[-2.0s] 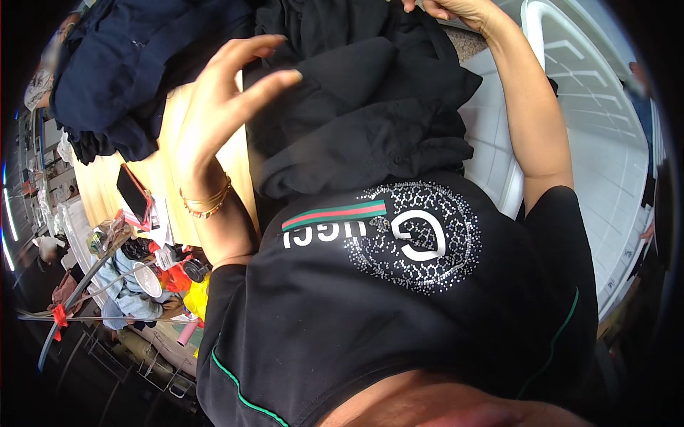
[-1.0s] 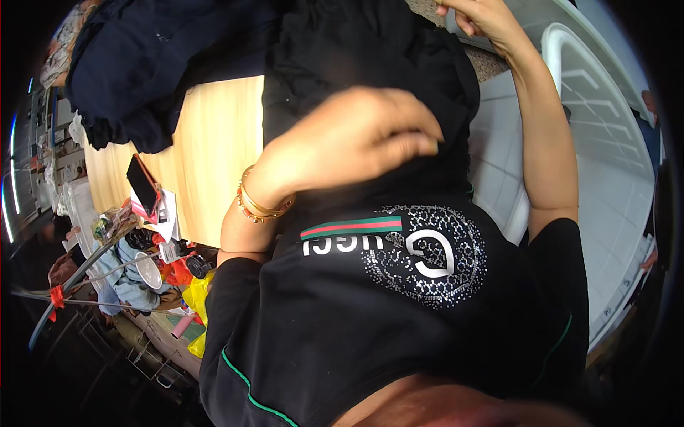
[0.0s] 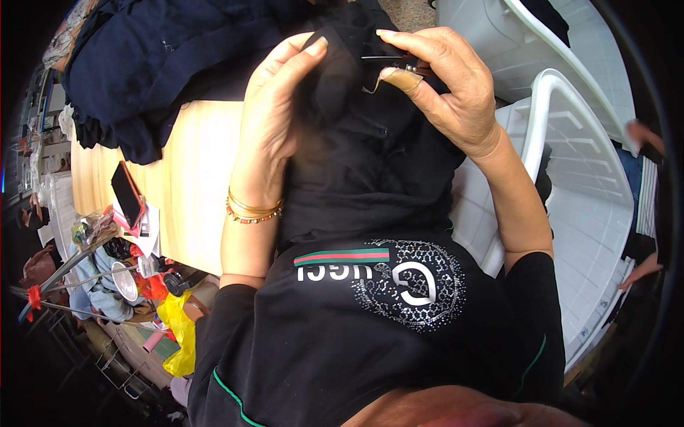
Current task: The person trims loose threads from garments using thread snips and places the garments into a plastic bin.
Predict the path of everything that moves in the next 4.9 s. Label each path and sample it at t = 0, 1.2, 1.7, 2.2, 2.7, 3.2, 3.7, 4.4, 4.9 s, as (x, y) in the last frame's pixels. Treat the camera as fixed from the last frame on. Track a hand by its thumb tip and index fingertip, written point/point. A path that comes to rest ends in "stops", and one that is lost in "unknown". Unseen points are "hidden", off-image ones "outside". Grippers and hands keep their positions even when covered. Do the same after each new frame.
small metal thread snips: (398, 61) (423, 55) (450, 43) (401, 65) (417, 60) (456, 36) (399, 76) (465, 57) (493, 51)
black button shirt: (363, 123) (371, 137) (372, 128) (366, 148) (368, 153) (373, 140) (371, 155) (348, 126) (118, 155)
left hand: (317, 43)/(329, 33) (345, 55)/(357, 37) (336, 67)/(349, 54) (355, 74)/(365, 60) (359, 76)/(370, 61) (356, 86)/(370, 76) (356, 85)/(370, 78) (282, 155)/(281, 120) unknown
right hand: (386, 77)/(386, 41) (392, 64)/(387, 36) (422, 46)/(425, 31) (397, 80)/(383, 51) (387, 72)/(380, 58) (422, 39)/(426, 37) (391, 86)/(379, 50) (469, 25)/(463, 5) (496, 19)/outside

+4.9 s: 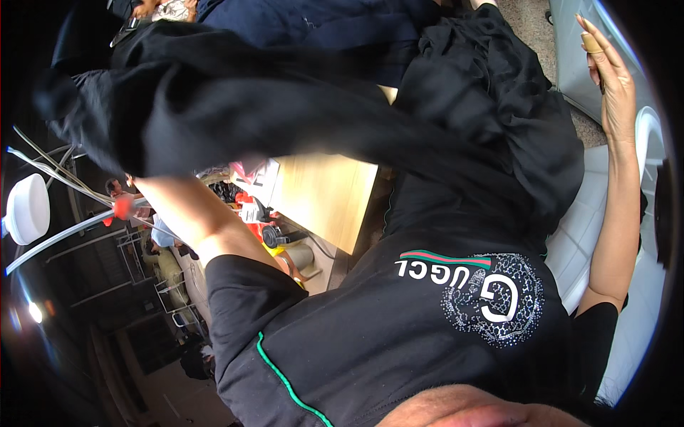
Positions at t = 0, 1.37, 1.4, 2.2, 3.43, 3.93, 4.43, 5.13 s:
small metal thread snips: (598, 77) (576, 77) (572, 76) hidden hidden hidden (582, 78) (569, 122)
black button shirt: (246, 112) (291, 106) stops
black button shirt: hidden (472, 119) (465, 123) (481, 124) (512, 111) (449, 164) (478, 129) (470, 124)
left hand: (119, 91)/(112, 80) (360, 163)/(374, 170) (388, 138)/(396, 143) (423, 260)/(430, 267) (500, 162)/(502, 112) (333, 84)/(359, 59) (390, 73)/(377, 59) (392, 63)/(396, 59)
right hand: (598, 43)/(584, 20) (559, 38)/(547, 33) (557, 39)/(545, 37) (540, 47)/(543, 65) unknown

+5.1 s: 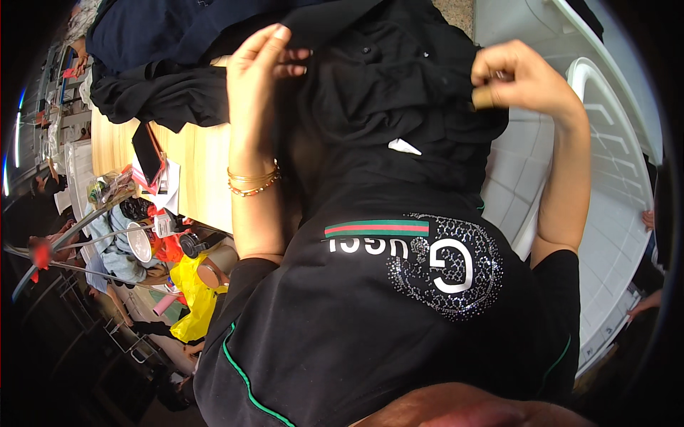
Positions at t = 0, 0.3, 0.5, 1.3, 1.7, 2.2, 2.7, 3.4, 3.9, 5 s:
small metal thread snips: (498, 76) (434, 188) (452, 68) outside (438, 37) (440, 40) (445, 33) (472, 29) (434, 50) (450, 33)
black button shirt: (379, 85) (370, 101) (388, 126) (403, 107) (396, 111) (401, 115) (401, 118) (400, 112) (399, 119) (393, 121)
left hand: (287, 32)/(292, 26) outside (390, 26)/(402, 22) (380, 26)/(392, 6) (383, 26)/(393, 2) (385, 27)/(395, 3) (383, 27)/(392, 1) (372, 58)/(384, 45) (387, 58)/(400, 47) (360, 71)/(371, 41)
right hand: (481, 98)/(486, 88) (435, 217)/(419, 197) (425, 107)/(410, 57) outside (428, 49)/(419, 10) (429, 54)/(413, 15) (434, 45)/(420, 18) (451, 32)/(445, 7) (431, 61)/(410, 33) (427, 46)/(423, 22)

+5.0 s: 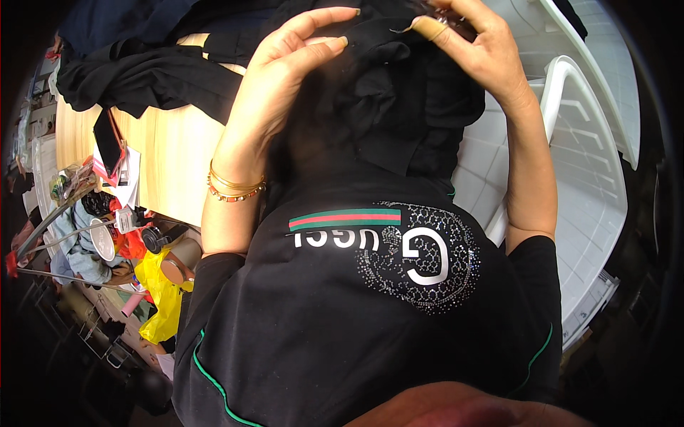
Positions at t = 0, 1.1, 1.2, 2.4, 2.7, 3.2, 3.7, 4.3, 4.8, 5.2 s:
small metal thread snips: (440, 15) (424, 17) (462, 13) (490, 29) (488, 30) (493, 27) (504, 33) (499, 44) (495, 39) (480, 22)
black button shirt: (369, 101) (364, 99) (377, 99) (145, 72) stops
black button shirt: hidden hidden hidden (397, 73) (391, 70) (371, 61) outside (359, 96) (350, 94) (346, 96)
left hand: (340, 45)/(355, 17) (361, 45)/(365, 20) (371, 79)/(361, 42) (345, 15)/(333, 2) (354, 19)/(357, 9) (345, 14)/outside unknown
right hand: (414, 25)/(412, 2) (423, 32)/(407, 5) (443, 19)/outside outside outside outside outside/(489, 6) outside/(486, 16) outside (450, 1)/(442, 4)

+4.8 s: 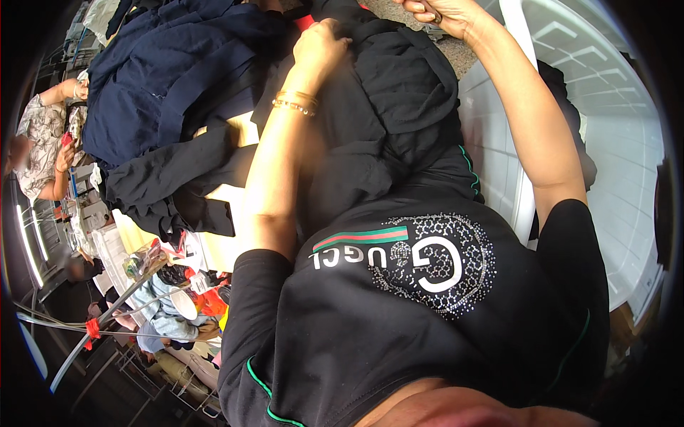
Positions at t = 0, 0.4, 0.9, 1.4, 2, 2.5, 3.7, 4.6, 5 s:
small metal thread snips: (430, 11) (400, 6) (353, 5) (359, 22) (361, 27) (360, 25) (352, 24) outside (363, 0)
black button shirt: (353, 123) (351, 126) (336, 99) (345, 106) (351, 107) (348, 104) (354, 109) (359, 119) (347, 103)
left hand: (351, 37)/(333, 24) (330, 44)/(313, 43) (329, 33)/(337, 25) (334, 46)/(343, 30) (338, 46)/(340, 26) (331, 45)/(334, 24) (332, 45)/(333, 24) (327, 30)/(316, 26) (296, 19)/(313, 12)
right hand: outside (370, 3)/(370, 9) (361, 10)/outside (363, 23)/(346, 6) (372, 37)/(352, 18) (370, 36)/(350, 17) (361, 32)/(345, 16) outside (361, 14)/outside

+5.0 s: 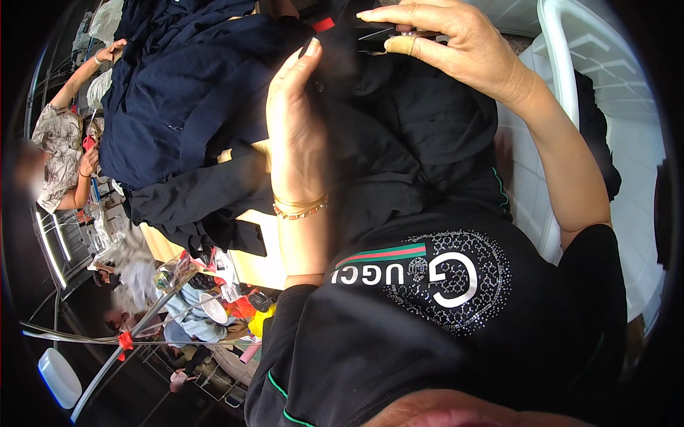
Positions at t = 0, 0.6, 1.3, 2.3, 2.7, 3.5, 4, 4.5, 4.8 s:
small metal thread snips: (398, 30) (389, 37) (426, 29) (396, 62) (381, 62) (424, 30) (371, 104) (370, 100) (426, 53)
black button shirt: (379, 139) (380, 134) (400, 145) (379, 155) (382, 153) (386, 161) (368, 175) (375, 172) (337, 117)
left hand: (317, 44)/(336, 35) (338, 48)/(357, 41) (354, 100)/(353, 69) (338, 87)/(348, 66) (344, 86)/(358, 68) (359, 122)/(369, 98) (343, 119)/(345, 88) (354, 121)/(348, 84) (408, 123)/(377, 81)
right hand: (395, 45)/(376, 12) (389, 51)/(375, 24) (393, 59)/(402, 54) (391, 81)/(356, 53) (392, 79)/(364, 55) (387, 40)/(398, 41) (379, 114)/(357, 89) (386, 98)/(361, 86) (420, 65)/(395, 52)

